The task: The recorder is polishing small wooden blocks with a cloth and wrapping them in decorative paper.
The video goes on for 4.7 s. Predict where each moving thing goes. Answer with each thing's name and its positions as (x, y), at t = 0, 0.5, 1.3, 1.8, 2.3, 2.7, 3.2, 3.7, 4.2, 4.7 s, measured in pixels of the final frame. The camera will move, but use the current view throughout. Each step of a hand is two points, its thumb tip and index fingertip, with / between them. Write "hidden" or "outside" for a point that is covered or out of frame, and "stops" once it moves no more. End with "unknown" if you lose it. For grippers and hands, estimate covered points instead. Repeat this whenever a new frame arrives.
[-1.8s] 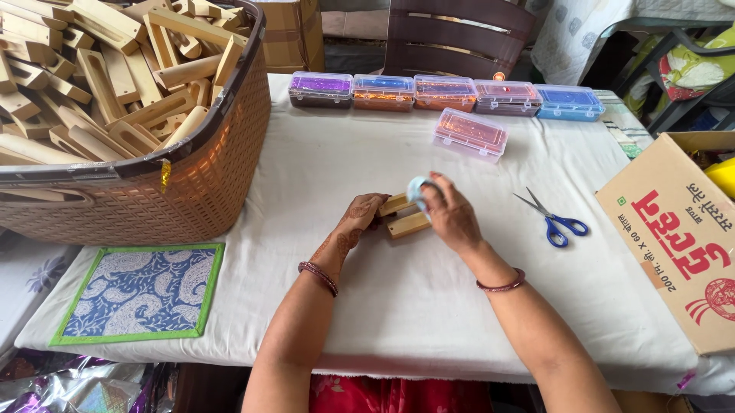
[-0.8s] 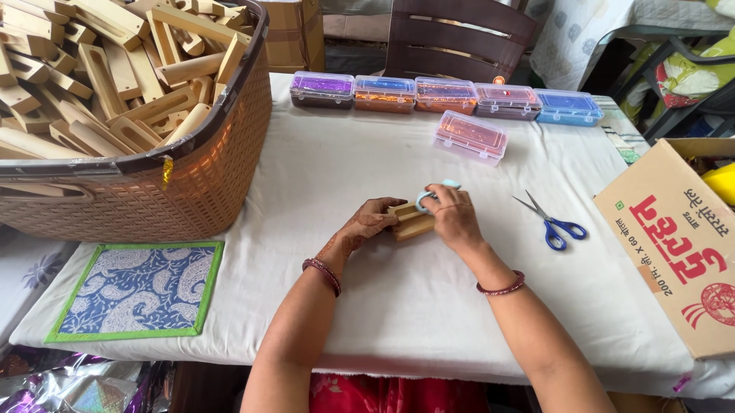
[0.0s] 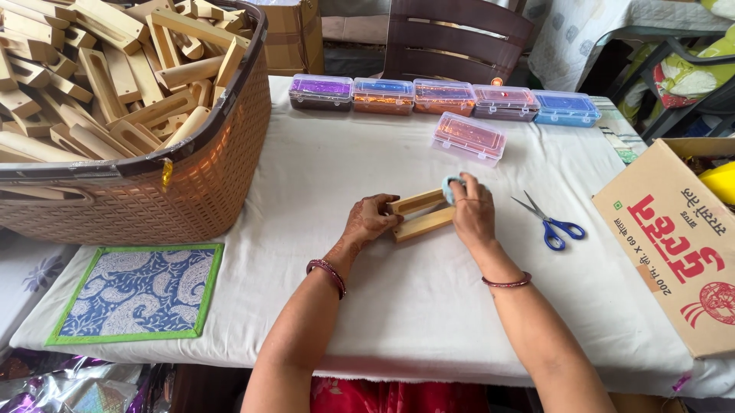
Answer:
light blue patterned cloth: (454, 188) (428, 193) (449, 203) (418, 202) (409, 211) (469, 187) (431, 201) (459, 187) (457, 189) (409, 202)
slotted wooden block: (424, 224) (424, 224) (423, 219) (405, 212) (439, 201) (430, 206) (415, 207) (417, 204) (417, 202) (418, 208)
left hand: (403, 220)/(397, 200) (401, 211)/(400, 198) (411, 235)/(407, 203) (396, 201)/(397, 209) (413, 231)/(397, 202) (410, 223)/(396, 209) (401, 207)/(393, 218) (389, 212)/(376, 210) (398, 214)/(389, 194) (411, 232)/(405, 170)
right hand: (458, 194)/(452, 183) (429, 207)/(427, 188) (453, 202)/(450, 196) (427, 213)/(422, 197) (424, 217)/(413, 208) (476, 190)/(477, 178) (438, 206)/(432, 193) (466, 191)/(467, 179) (465, 194)/(466, 182) (409, 221)/(412, 199)

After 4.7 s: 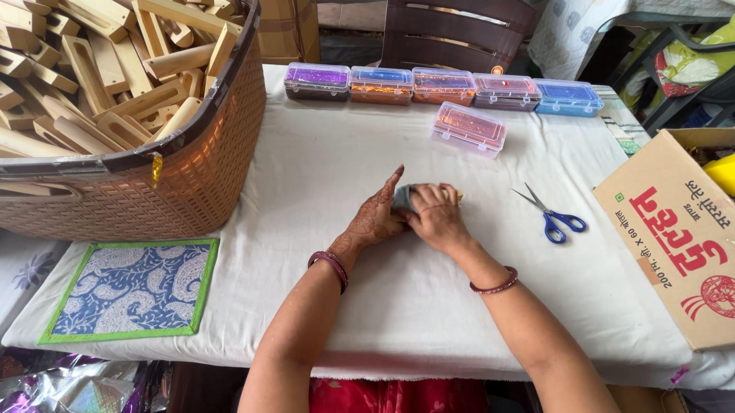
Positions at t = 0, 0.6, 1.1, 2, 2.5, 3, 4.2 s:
light blue patterned cloth: (405, 197) (441, 187) (432, 193) (453, 194) (443, 207) (458, 191) (464, 212)
slotted wooden block: (412, 194) (415, 206) (412, 204) (424, 203) (414, 159) (421, 180) (421, 200)
slotted wooden block: (415, 204) (417, 214) (415, 213) (426, 212) (428, 162) (422, 193) (424, 208)
left hand: (408, 227)/(402, 165) (407, 228)/(408, 169) (405, 229)/(402, 177) (405, 229)/(404, 169) (397, 182)/(406, 173) (406, 192)/(414, 186) (400, 223)/(404, 170)
right hand: (406, 216)/(409, 194) (434, 186)/(445, 177) (428, 193)/(437, 189) (451, 184)/(456, 179) (416, 203)/(404, 194) (469, 183)/(460, 161) (453, 191)/(449, 187)

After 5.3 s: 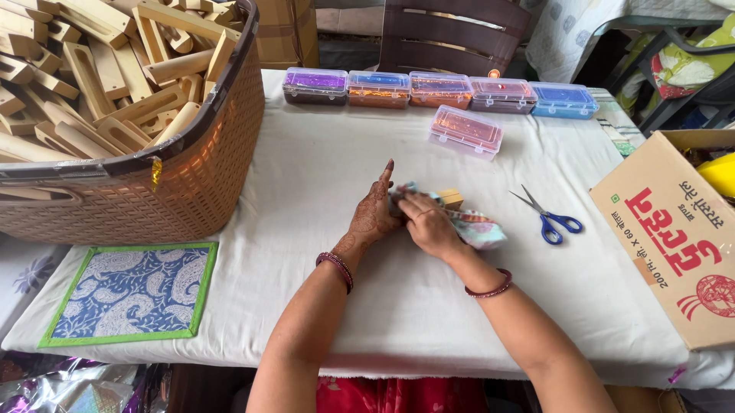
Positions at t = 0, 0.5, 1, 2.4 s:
slotted wooden block: (442, 196) (421, 199) (403, 205) (429, 171)
slotted wooden block: (446, 204) (424, 209) (405, 211) (441, 175)
left hand: (409, 218)/(388, 158) (405, 224)/(393, 161) (400, 223)/(390, 160) (402, 196)/(418, 189)
right hand: (415, 211)/(404, 196) (473, 195)/(460, 194) (415, 204)/(413, 184) (413, 217)/(404, 207)

